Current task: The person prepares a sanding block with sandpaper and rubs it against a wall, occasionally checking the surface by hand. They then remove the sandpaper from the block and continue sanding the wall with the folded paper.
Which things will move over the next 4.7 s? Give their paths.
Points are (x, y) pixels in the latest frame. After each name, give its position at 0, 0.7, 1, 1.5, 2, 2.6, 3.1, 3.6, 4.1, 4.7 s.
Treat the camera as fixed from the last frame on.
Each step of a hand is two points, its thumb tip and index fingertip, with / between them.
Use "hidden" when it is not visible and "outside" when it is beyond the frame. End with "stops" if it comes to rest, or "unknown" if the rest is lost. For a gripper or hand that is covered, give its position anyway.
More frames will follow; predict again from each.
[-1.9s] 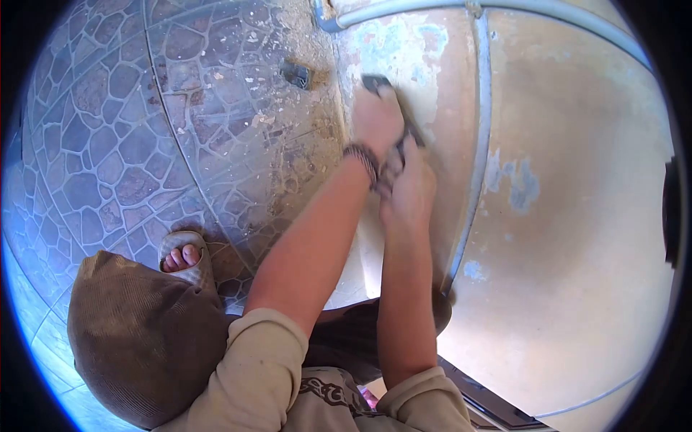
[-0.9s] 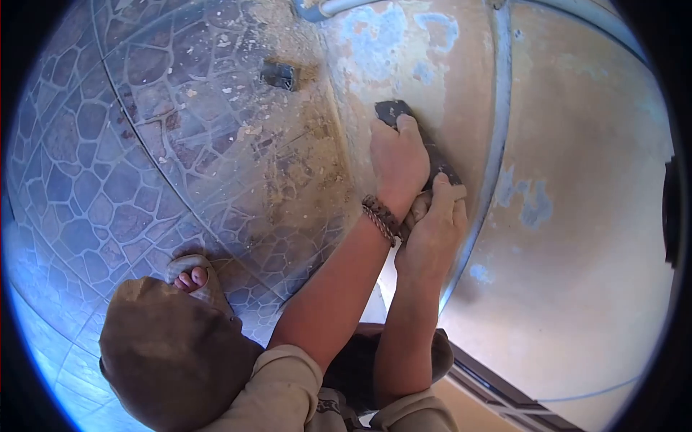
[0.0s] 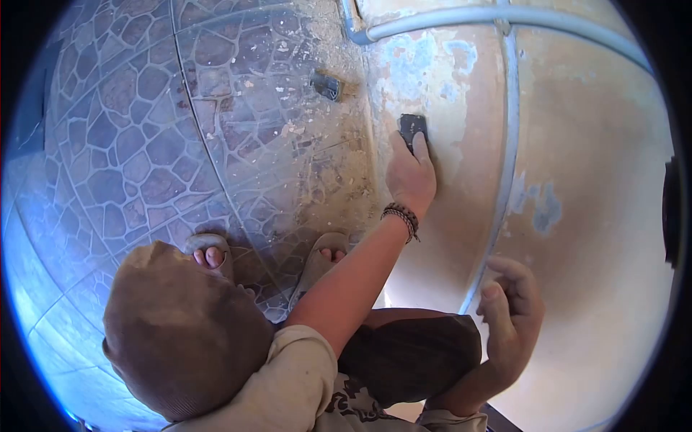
wooden sanding block wrapped in black sandpaper: (415, 143) (422, 171) (412, 126) (419, 168) (412, 182) (394, 118) (395, 147) (412, 194) (449, 195) (520, 223)
left hand: (418, 135)/(405, 141) (424, 141)/(405, 139) (418, 100)/(397, 97) (420, 145)/(405, 138) (414, 153)/(398, 145) (401, 104)/(385, 103) (400, 124)/(391, 130) (413, 170)/(401, 173) (449, 167)/(452, 171) (524, 157)/(533, 184)
right hand: (488, 282)/(492, 264) (522, 318)/(529, 283) (517, 320)/(528, 287) (519, 323)/(524, 288) (513, 323)/(521, 291) (504, 332)/(515, 301) (500, 333)/(513, 300) (506, 335)/(514, 298) (503, 351)/(522, 319) (501, 311)/(517, 271)

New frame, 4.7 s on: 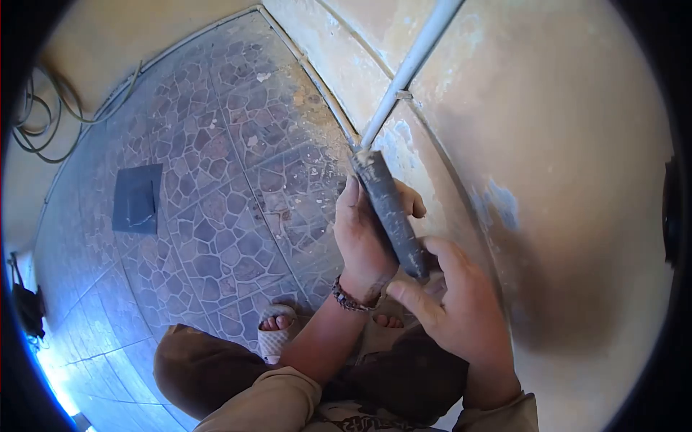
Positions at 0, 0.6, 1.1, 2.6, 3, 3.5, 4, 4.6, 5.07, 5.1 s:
wooden sanding block wrapped in black sandpaper: (390, 214) (373, 194) (465, 230) (430, 257) (431, 260) (423, 247) (435, 265) (419, 230) (437, 252) (440, 258)
left hand: (342, 179)/(390, 187) (316, 188)/(327, 162) (447, 246)/(442, 213) (421, 235)/(413, 234) (424, 240)/(415, 239) (415, 223)/(402, 225) (426, 240)/(418, 241) (404, 210)/(399, 217) (421, 230)/(413, 235) (429, 242)/(421, 246)
right hand: (404, 280)/(423, 251) (412, 210)/(422, 188) (476, 228)/(492, 208) (487, 328)/(495, 284) (493, 327)/(493, 280) (498, 331)/(498, 288) (494, 331)/(501, 283) (498, 327)/(497, 284) (490, 314)/(490, 277) (490, 313)/(490, 276)

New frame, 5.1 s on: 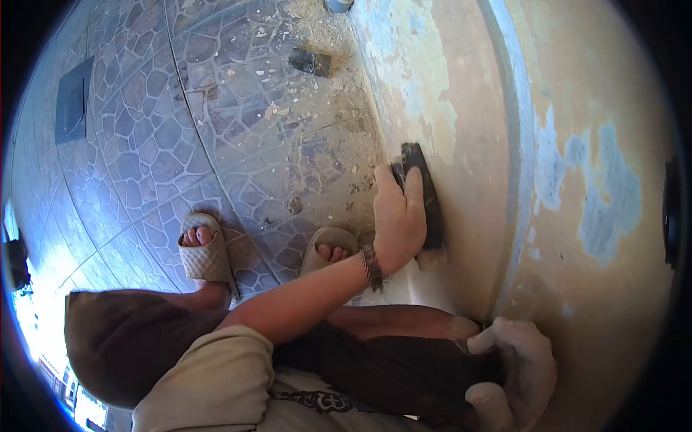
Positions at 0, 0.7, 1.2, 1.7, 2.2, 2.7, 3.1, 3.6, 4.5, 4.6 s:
wooden sanding block wrapped in black sandpaper: (425, 201) (394, 124) (406, 167) (418, 190) (386, 104) (391, 120) (410, 182) (406, 154) (404, 194) (406, 194)
left hand: (415, 170)/(400, 170) (380, 95)/(366, 104) (395, 137)/(385, 147) (407, 152)/(393, 154) (371, 63)/(356, 70) (382, 82)/(366, 90) (402, 151)/(390, 155) (395, 119)/(382, 125) (403, 155)/(390, 164) (402, 155)/(389, 164)
right hand: (469, 394)/(504, 316) (460, 394)/(495, 323) (469, 396)/(507, 322) (460, 393)/(498, 320) (465, 401)/(502, 324) (456, 396)/(494, 329) (458, 396)/(497, 324) (453, 386)/(486, 317) (443, 416)/(493, 341) (442, 415)/(489, 341)

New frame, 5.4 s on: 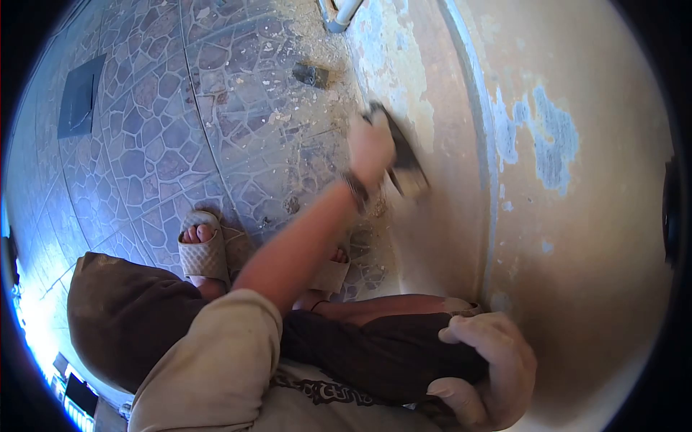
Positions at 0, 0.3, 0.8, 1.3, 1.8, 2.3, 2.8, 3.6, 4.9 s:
wooden sanding block wrapped in black sandpaper: (399, 149) (382, 121) (406, 192) (362, 152) (384, 166) (399, 180) (404, 150) (405, 147) (395, 126)
left hand: (383, 114)/(379, 125) (378, 99)/(367, 108) (400, 161)/(386, 169) (350, 117)/(347, 132) (375, 139)/(387, 132) (381, 162)/(371, 152) (400, 146)/(387, 133) (405, 149)/(390, 123) (401, 124)/(378, 101)
right hand: (414, 399)/(461, 317) (413, 389)/(452, 315) (369, 357)/(414, 266) (406, 254)/(436, 220) (375, 199)/(383, 200) (395, 209)/(410, 206) (402, 176)/(421, 176) (394, 169)/(418, 177) (390, 135)/(414, 146)

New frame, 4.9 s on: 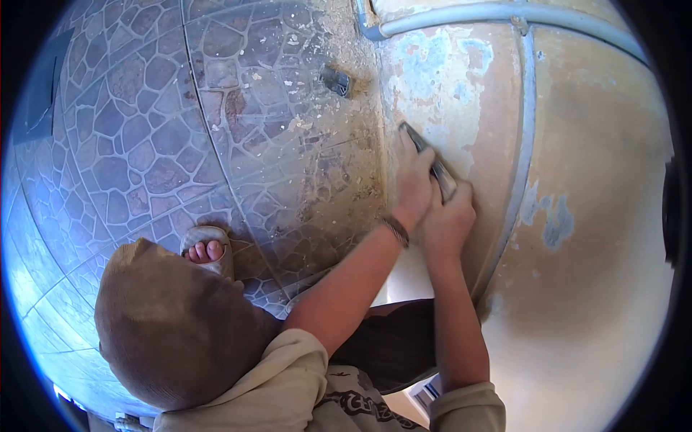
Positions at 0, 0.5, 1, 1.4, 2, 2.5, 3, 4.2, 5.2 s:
wooden sanding block wrapped in black sandpaper: (430, 161) (423, 163) (438, 193) (438, 182) (418, 139) (435, 154) (418, 123) (405, 113) (430, 105)
left hand: (432, 157)/(409, 126) (425, 170)/(414, 138) (436, 196)/(426, 166) (437, 180)/(437, 164) (419, 143)/(421, 139) (426, 143)/(425, 140) (421, 128)/(420, 124) (405, 108)/(408, 119) (417, 100)/(414, 94)
right hand: (435, 177)/(449, 186) (425, 189)/(437, 199) (441, 221)/(447, 235) (440, 209)/(450, 224) (419, 163)/(433, 180) (435, 184)/(447, 200) (420, 151)/(432, 164) (402, 130)/(416, 147) (422, 122)/(433, 138)

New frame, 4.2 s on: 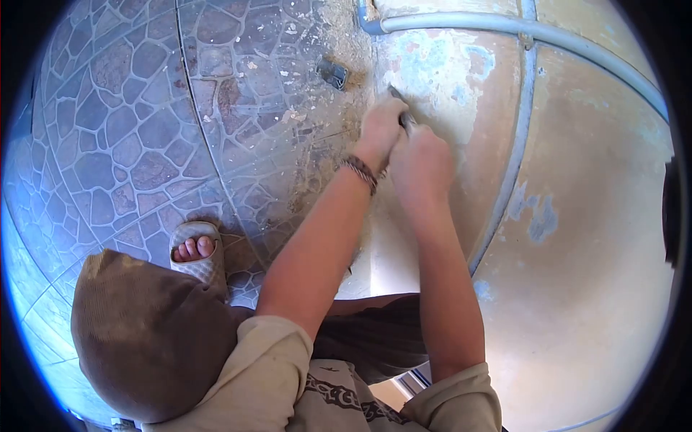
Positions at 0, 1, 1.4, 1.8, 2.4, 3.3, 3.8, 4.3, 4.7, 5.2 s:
wooden sanding block wrapped in black sandpaper: (403, 110) (429, 104) (427, 109) (432, 146) (433, 123) (467, 175) (469, 118) (476, 170) (472, 193) (474, 163)
left hand: (402, 105)/(403, 115) (415, 97)/(412, 91) (426, 109)/(420, 102) (431, 142)/(420, 111) (449, 148)/(427, 116) (455, 156)/(451, 152) (465, 134)/(469, 127) (476, 176)/(474, 143) (474, 202)/(471, 161) (480, 165)/(470, 122)
right hand: (402, 128)/(413, 143) (425, 122)/(431, 137) (426, 135)/(433, 154) (430, 169)/(437, 183) (435, 163)/(442, 173) (468, 202)/(472, 213) (466, 157)/(470, 170) (470, 210)/(473, 217) (460, 234)/(461, 232) (439, 297)/(442, 284)

